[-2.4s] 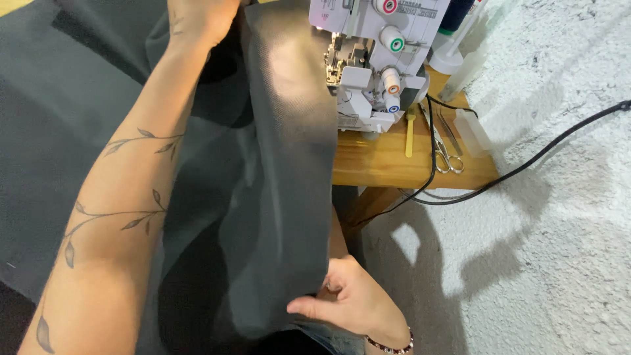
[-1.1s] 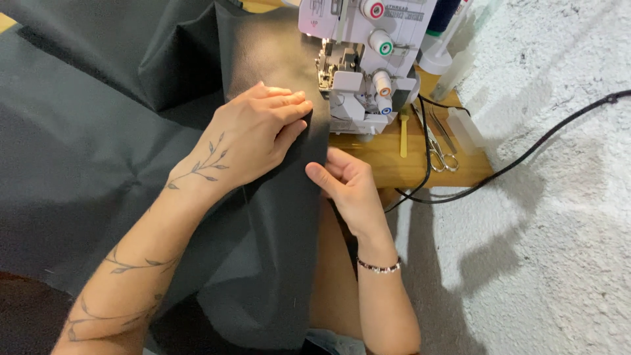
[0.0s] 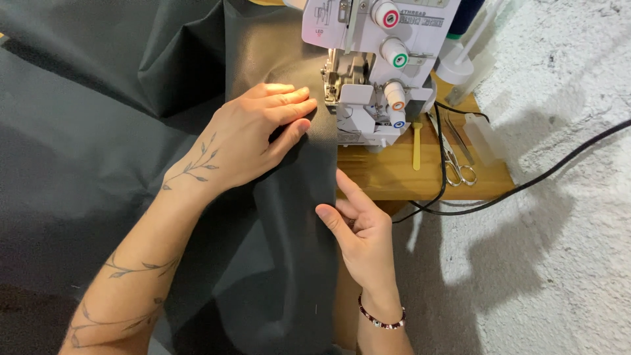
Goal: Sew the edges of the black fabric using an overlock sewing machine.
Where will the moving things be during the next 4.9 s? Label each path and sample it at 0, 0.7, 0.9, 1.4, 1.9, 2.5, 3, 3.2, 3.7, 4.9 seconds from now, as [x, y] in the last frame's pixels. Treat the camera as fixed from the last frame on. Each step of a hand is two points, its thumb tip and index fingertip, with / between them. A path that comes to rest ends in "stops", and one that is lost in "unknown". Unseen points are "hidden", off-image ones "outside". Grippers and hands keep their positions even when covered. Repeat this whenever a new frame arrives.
black fabric: [187, 177] [210, 163] [211, 161] [215, 153] [218, 144] [226, 133] [216, 99] [218, 102] [220, 120] [226, 125]
left hand: [304, 123]/[312, 112] [319, 120]/[312, 92] [319, 125]/[314, 81] [315, 125]/[313, 63] [315, 110]/[313, 53] [318, 89]/[327, 39] [319, 126]/[314, 101] [313, 143]/[314, 109] [310, 139]/[313, 105] [308, 98]/[314, 66]
right hand: [321, 207]/[333, 165] [324, 196]/[344, 152] [324, 196]/[344, 153] [325, 194]/[344, 152] [326, 186]/[339, 153] [328, 179]/[345, 145] [328, 180]/[346, 145] [327, 181]/[345, 147] [326, 179]/[344, 144] [321, 178]/[347, 139]

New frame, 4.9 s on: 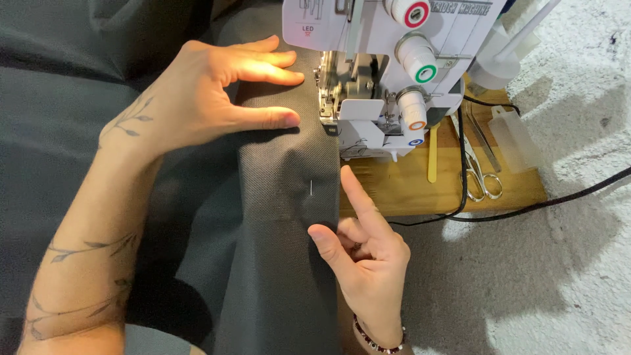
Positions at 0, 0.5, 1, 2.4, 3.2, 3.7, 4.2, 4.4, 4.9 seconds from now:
black fabric: [182, 173] [182, 162] [159, 130] [157, 157] [172, 150] [192, 187] [30, 261] [37, 251] outside
left hand: [294, 127]/[302, 77] [291, 106]/[300, 63] [288, 297]/[319, 153] [254, 107]/[300, 81] [293, 248]/[310, 147] [228, 351]/[243, 289] outside/[196, 338] [155, 346]/[174, 333] outside
right hand: [315, 229]/[348, 173] [314, 227]/[347, 172] [322, 224]/[348, 172] [345, 166]/[326, 151] [596, 110]/[600, 121] [562, 29]/[567, 15] unknown

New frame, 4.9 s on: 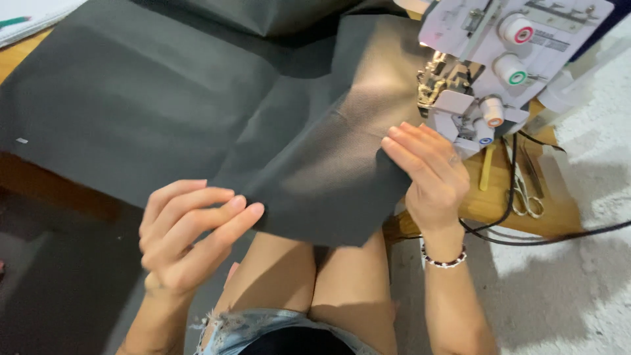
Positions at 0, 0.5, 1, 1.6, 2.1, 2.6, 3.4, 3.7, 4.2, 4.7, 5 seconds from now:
black fabric: [227, 113] [287, 121] [298, 119] [308, 104] [318, 91] [323, 82] [324, 67] [325, 64] [328, 60] [328, 55] [333, 58]
left hand: [231, 216]/[261, 210] [239, 213]/[262, 226] [234, 202]/[257, 219] [245, 186]/[268, 193] [256, 171]/[275, 179] [261, 147]/[280, 164] [277, 120]/[291, 142] [275, 109]/[290, 128] [277, 97]/[296, 118] [282, 90]/[288, 94] [284, 94]/[299, 114]
right hand: [413, 155]/[385, 143] [424, 244]/[407, 238] [418, 232]/[406, 234] [420, 205]/[412, 209] [424, 191]/[415, 193] [430, 175]/[418, 176] [440, 146]/[423, 147] [443, 133]/[435, 128] [427, 144]/[431, 130] [435, 130]/[438, 124] [441, 132]/[432, 135]

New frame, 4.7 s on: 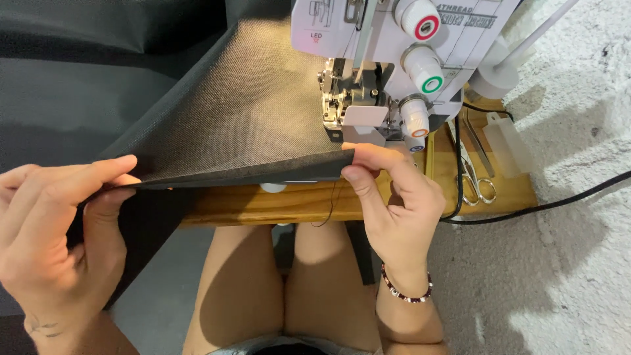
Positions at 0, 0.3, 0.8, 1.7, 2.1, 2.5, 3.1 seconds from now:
black fabric: [163, 104] [167, 112] [174, 127] [177, 98] [163, 93] [156, 90] [138, 89]
thin black fabric offcut: hidden hidden hidden [340, 192] [340, 192] [340, 192] [353, 196]
left hand: [114, 168]/[129, 167] [117, 176]/[150, 196] [300, 189]/[333, 167] [296, 193]/[324, 144] [292, 168]/[321, 124] [292, 138]/[321, 106] [294, 109]/[316, 82]
right hand: [351, 165]/[354, 153] [353, 179]/[344, 182] [356, 193]/[344, 187] [369, 211]/[367, 210] [368, 214]/[366, 213] [325, 210]/[358, 177] [341, 186]/[371, 168]

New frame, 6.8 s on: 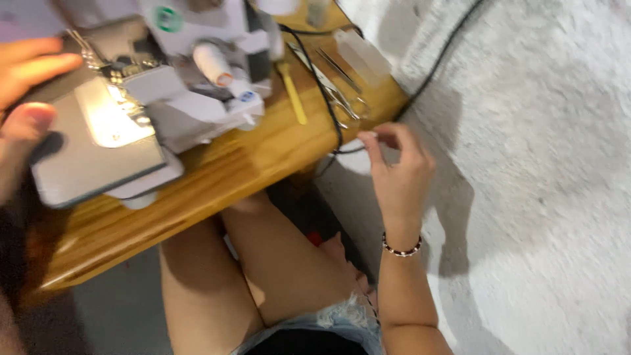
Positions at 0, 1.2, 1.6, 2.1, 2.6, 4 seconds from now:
black fabric: [30, 35] outside outside outside outside outside
left hand: [37, 106]/[70, 58] [11, 136]/[41, 105] [40, 140]/[14, 137] [43, 139]/[5, 140] [51, 172]/[22, 154] [144, 179]/[102, 122]
right hand: [362, 133]/[373, 136] outside outside outside outside [176, 202]/[188, 156]

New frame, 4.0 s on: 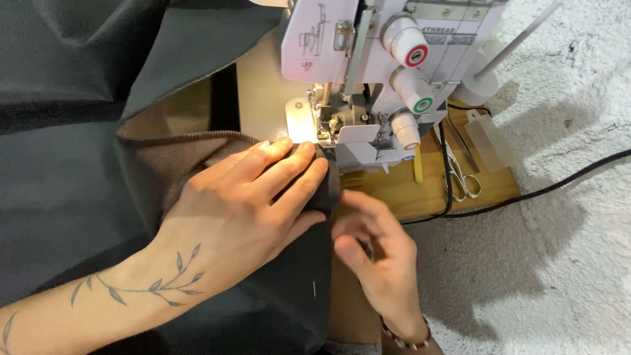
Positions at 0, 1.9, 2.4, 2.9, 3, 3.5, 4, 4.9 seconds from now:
black fabric: [128, 168] [183, 171] [73, 174] [47, 165] [51, 171] [104, 238] [146, 260] [143, 211]
left hand: [320, 212]/[319, 162] [323, 190]/[328, 164] [315, 200]/[314, 168] [306, 198]/[302, 164] [306, 198]/[303, 164] [312, 220]/[306, 184] [316, 228]/[319, 196] [299, 217]/[325, 181]
right hand: [339, 242]/[343, 196] [372, 161]/[361, 154] [472, 19]/outside [435, 18]/outside [422, 32]/outside [345, 250]/[353, 220] [324, 297]/[336, 244] [327, 247]/[343, 196]

